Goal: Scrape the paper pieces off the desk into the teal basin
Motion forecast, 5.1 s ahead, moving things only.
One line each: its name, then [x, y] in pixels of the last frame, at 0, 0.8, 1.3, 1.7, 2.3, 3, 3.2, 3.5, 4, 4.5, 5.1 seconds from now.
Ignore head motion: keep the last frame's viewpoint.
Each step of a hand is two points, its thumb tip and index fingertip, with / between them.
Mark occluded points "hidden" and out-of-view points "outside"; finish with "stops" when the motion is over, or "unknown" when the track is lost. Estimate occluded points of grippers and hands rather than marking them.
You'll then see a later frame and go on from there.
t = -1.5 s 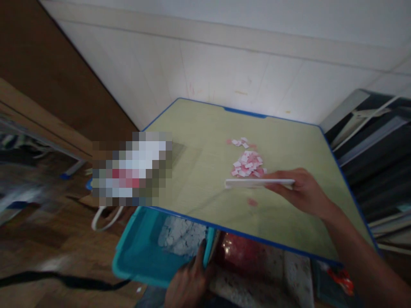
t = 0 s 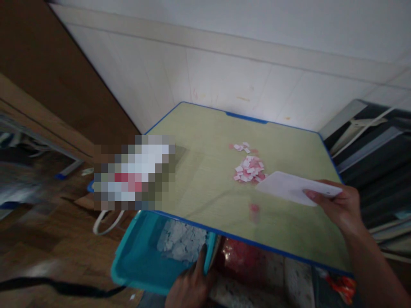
white plastic scraper: [297, 187] [293, 185] [297, 184] [302, 187] [291, 191] [284, 186] [281, 191] [280, 186] [280, 187] [282, 189] [275, 191]
right hand: [304, 194]/[302, 190] [303, 193]/[298, 189] [307, 192]/[303, 187] [308, 192]/[307, 187] [299, 193]/[295, 190] [291, 194]/[285, 190] [290, 196]/[285, 192] [289, 193]/[284, 189] [288, 193]/[282, 190] [291, 193]/[288, 191] [285, 194]/[281, 190]

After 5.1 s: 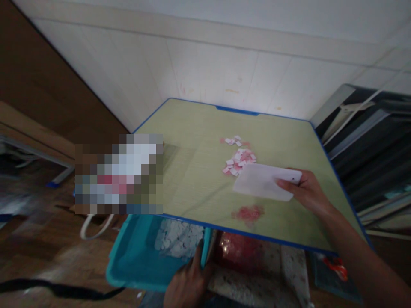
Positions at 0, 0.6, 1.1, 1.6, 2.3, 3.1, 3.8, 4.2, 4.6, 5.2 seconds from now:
white plastic scraper: [267, 182] [256, 203] [272, 226] [299, 161] [296, 162] [259, 182] [210, 209] [297, 159] [288, 169] [288, 167]
left hand: [200, 290]/[211, 268] [203, 289]/[213, 264] [204, 292]/[215, 261] [200, 287]/[213, 261] [198, 289]/[211, 266] [200, 288]/[213, 266] [206, 283]/[212, 264] [206, 291]/[215, 257] [201, 291]/[212, 265] [201, 292]/[212, 264]
right hand: [277, 184]/[273, 181] [267, 205]/[262, 201] [285, 227]/[281, 227] [308, 163]/[308, 157] [305, 164]/[305, 157] unknown

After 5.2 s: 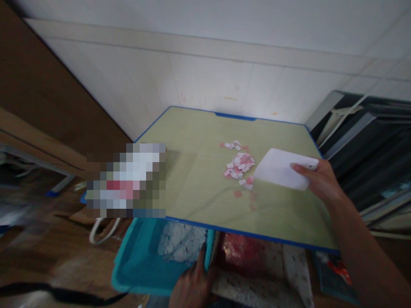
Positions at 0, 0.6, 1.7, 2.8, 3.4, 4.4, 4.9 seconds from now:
white plastic scraper: [285, 169] [294, 171] [296, 178] [280, 171] [282, 178] [277, 179] [259, 178]
right hand: [293, 168]/[291, 164] [302, 170]/[302, 165] [302, 177]/[302, 175] [288, 170]/[286, 166] [290, 175]/[289, 174] [284, 176]/[282, 174] [268, 178]/[265, 174]

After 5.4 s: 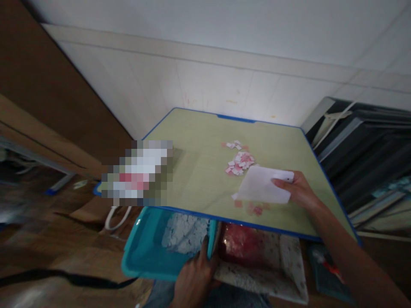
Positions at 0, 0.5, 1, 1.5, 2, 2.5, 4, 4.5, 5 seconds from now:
white plastic scraper: [266, 185] [268, 197] [260, 201] [261, 197] [288, 169] [271, 194] [226, 189] [247, 170] [262, 166]
left hand: [212, 285]/[219, 251] [211, 285]/[217, 253] [211, 282]/[217, 254] [212, 282]/[218, 253] [210, 281]/[217, 256] [212, 285]/[218, 254] [213, 283]/[219, 256] [214, 280]/[217, 258] [207, 277]/[216, 260]
right hand: [273, 183]/[268, 181] [277, 194]/[273, 192] [270, 199]/[268, 198] [271, 198]/[272, 202] [295, 170]/[296, 170] [278, 198]/[276, 198] [235, 190]/[234, 191] [252, 173]/[254, 172] [269, 166]/[270, 165]

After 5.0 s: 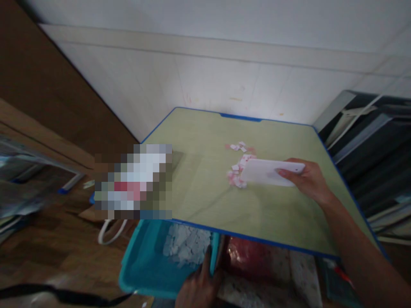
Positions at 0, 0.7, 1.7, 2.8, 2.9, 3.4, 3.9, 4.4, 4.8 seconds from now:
white plastic scraper: [272, 172] [275, 172] [294, 177] [298, 174] [299, 172] [302, 176] [296, 186] [292, 197] [291, 201]
pile of pink and white paper pieces: [239, 170] [240, 169] [249, 166] stops
left hand: [210, 291]/[221, 272] [210, 298]/[219, 276] [208, 297]/[220, 273] [209, 293]/[221, 272] [208, 291]/[220, 273] [210, 291]/[219, 275] [210, 301]/[220, 272] [210, 298]/[220, 274] [210, 296]/[220, 273]
right hand: [280, 173]/[281, 171] [282, 176]/[283, 177] [301, 176]/[306, 179] [303, 171]/[307, 171] [303, 169]/[308, 170] [306, 173]/[309, 171] [301, 185]/[303, 185] [300, 191]/[303, 192] [297, 195]/[300, 196]

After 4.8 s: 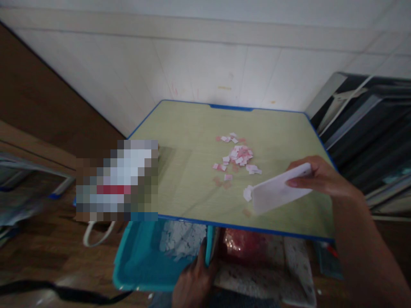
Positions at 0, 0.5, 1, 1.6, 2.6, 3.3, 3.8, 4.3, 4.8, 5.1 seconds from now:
white plastic scraper: [281, 189] [274, 190] [286, 168] [273, 179] [277, 183] [232, 191] [231, 190] [230, 190] [227, 199] [226, 194]
left hand: [208, 285]/[217, 263] [206, 284]/[216, 264] [206, 284]/[217, 262] [207, 284]/[217, 265] [207, 284]/[217, 264] [209, 279]/[216, 266] [209, 274]/[217, 264] stops
right hand: [287, 183]/[291, 184] [282, 186]/[282, 186] [292, 170]/[297, 172] [280, 176]/[282, 176] [283, 180]/[285, 182] [243, 191]/[240, 191] [240, 191]/[236, 191] [236, 196]/[234, 195] [234, 201]/[232, 201] [234, 200]/[230, 198]

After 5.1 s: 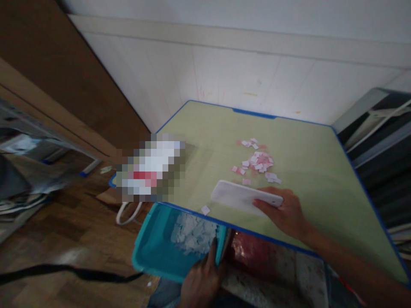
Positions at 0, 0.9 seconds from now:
white plastic scraper: [245, 198] [235, 212]
right hand: [253, 204]/[249, 202] [250, 213]/[244, 211]

